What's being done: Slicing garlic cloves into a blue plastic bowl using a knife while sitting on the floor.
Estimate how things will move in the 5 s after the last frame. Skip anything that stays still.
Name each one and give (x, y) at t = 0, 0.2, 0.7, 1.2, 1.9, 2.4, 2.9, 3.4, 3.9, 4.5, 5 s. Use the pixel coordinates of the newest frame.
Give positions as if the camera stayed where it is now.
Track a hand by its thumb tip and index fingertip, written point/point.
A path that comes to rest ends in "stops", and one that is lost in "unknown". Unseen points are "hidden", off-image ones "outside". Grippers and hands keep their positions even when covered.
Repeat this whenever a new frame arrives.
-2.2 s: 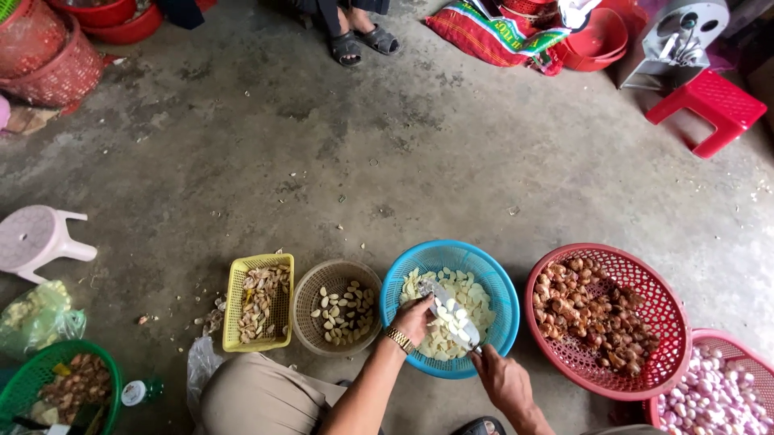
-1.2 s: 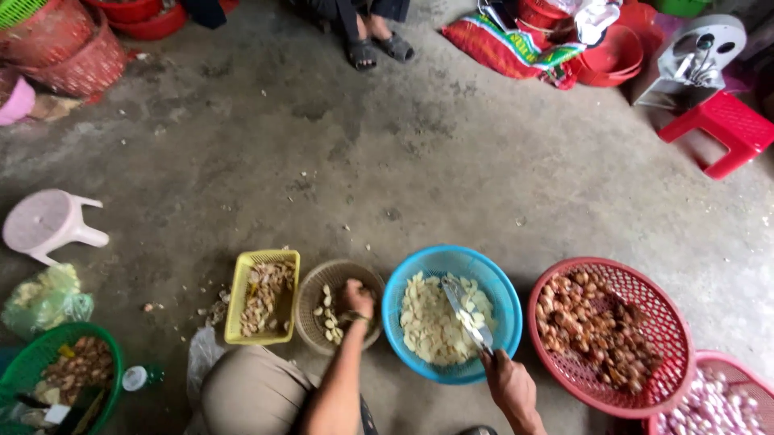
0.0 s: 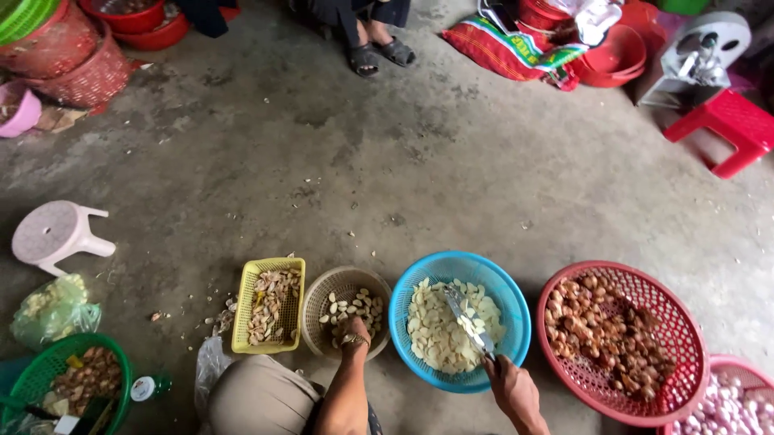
metal slicing knife: (470, 324) (471, 327) (473, 321) (468, 324) (455, 335) (467, 324) (468, 326) (461, 326) (471, 324) (472, 326) (466, 324)
left hand: (358, 331)/(354, 325) (360, 327)/(354, 323) (356, 321)/(354, 319) (409, 278)/(410, 277) (430, 301)/(442, 305) (448, 312)/(454, 313) (445, 311)/(453, 316) (441, 306)/(443, 312) (394, 289)/(396, 290) (356, 323)/(356, 315) (349, 326)/(348, 324)

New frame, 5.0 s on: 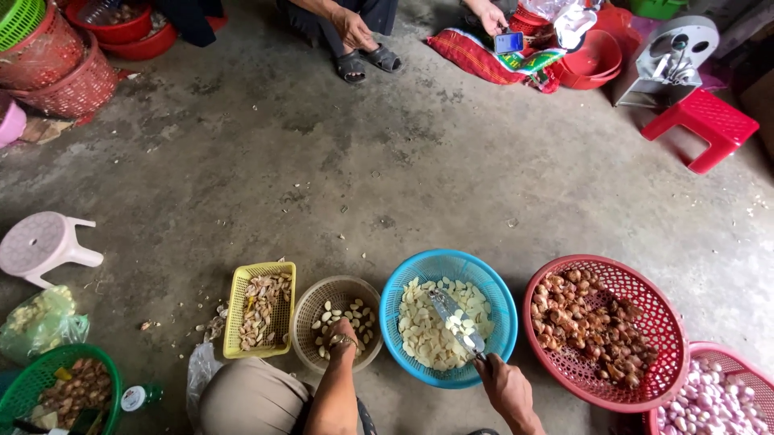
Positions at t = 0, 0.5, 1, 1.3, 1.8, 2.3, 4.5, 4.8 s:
metal slicing knife: (458, 324) (455, 328) (467, 335) (464, 322) (453, 332) (453, 334) (457, 347) (459, 355)
left hand: (345, 333)/(344, 331) (363, 280)/(361, 262) (523, 192)/(511, 205) (417, 308)/(422, 315) (425, 310)/(437, 318) (425, 304)/(436, 311) (326, 355)/(328, 345) (349, 335)/(346, 343)
right hand: (476, 363)/(487, 372) (474, 367)/(483, 372) (476, 366)/(484, 369) (477, 367)/(485, 367) (471, 373)/(480, 374) (468, 371)/(478, 372) (475, 388)/(489, 396) (478, 389)/(489, 396)

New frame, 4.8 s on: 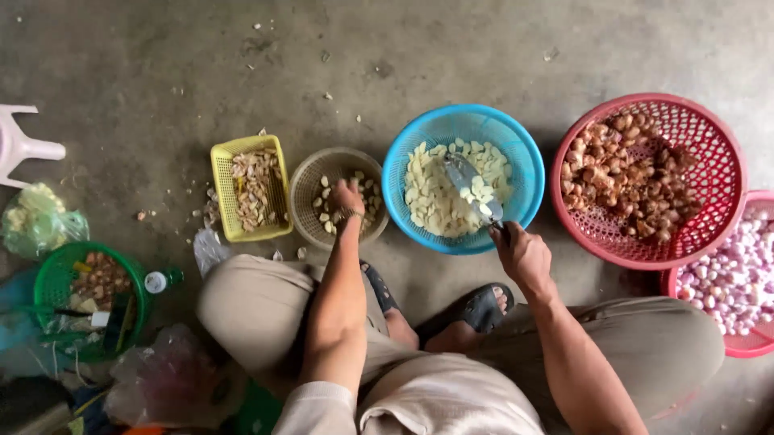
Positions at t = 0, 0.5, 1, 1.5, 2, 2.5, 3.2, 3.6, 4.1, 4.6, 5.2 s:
metal slicing knife: (475, 192) (457, 197) (452, 208) (456, 208) (469, 195) (462, 202) (463, 202) (462, 204) (453, 212) (472, 197) (454, 213)
peeled garlic clove: hidden hidden hidden hidden hidden hidden (357, 178) (414, 191) (423, 190) (442, 201) hidden
left hand: (354, 174)/(353, 182) (414, 165)/(423, 172) (435, 180)/(433, 185) (437, 185)/(432, 191) (429, 193)/(427, 192) (335, 196)/(328, 204) (365, 183)/(357, 169) (412, 186)/(417, 186) (420, 179)/(431, 185) (439, 204)/(440, 196) (423, 184)/(434, 194)
right hand: (493, 225)/(504, 230) (483, 238)/(492, 230) (478, 249)/(486, 245) (480, 250)/(488, 247) (491, 240)/(501, 230) (487, 243)/(497, 234) (485, 245)/(493, 236) (487, 244)/(495, 236) (478, 253)/(485, 244) (489, 241)/(495, 240) (479, 254)/(486, 245)

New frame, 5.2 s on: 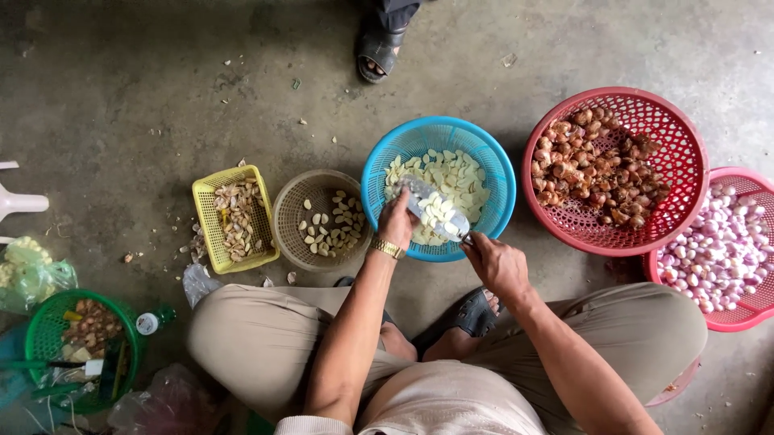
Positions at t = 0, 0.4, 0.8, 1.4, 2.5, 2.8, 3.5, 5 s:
metal slicing knife: (437, 209) (444, 203) (444, 197) (434, 213) (444, 200) stops
left hand: (402, 183)/(415, 191) (416, 183)/(424, 196) (417, 193)/(420, 197) (419, 186)/(424, 191) (337, 220)/(337, 212) (327, 203)/(323, 204) (399, 188)/(402, 187) (421, 187)/(428, 195)

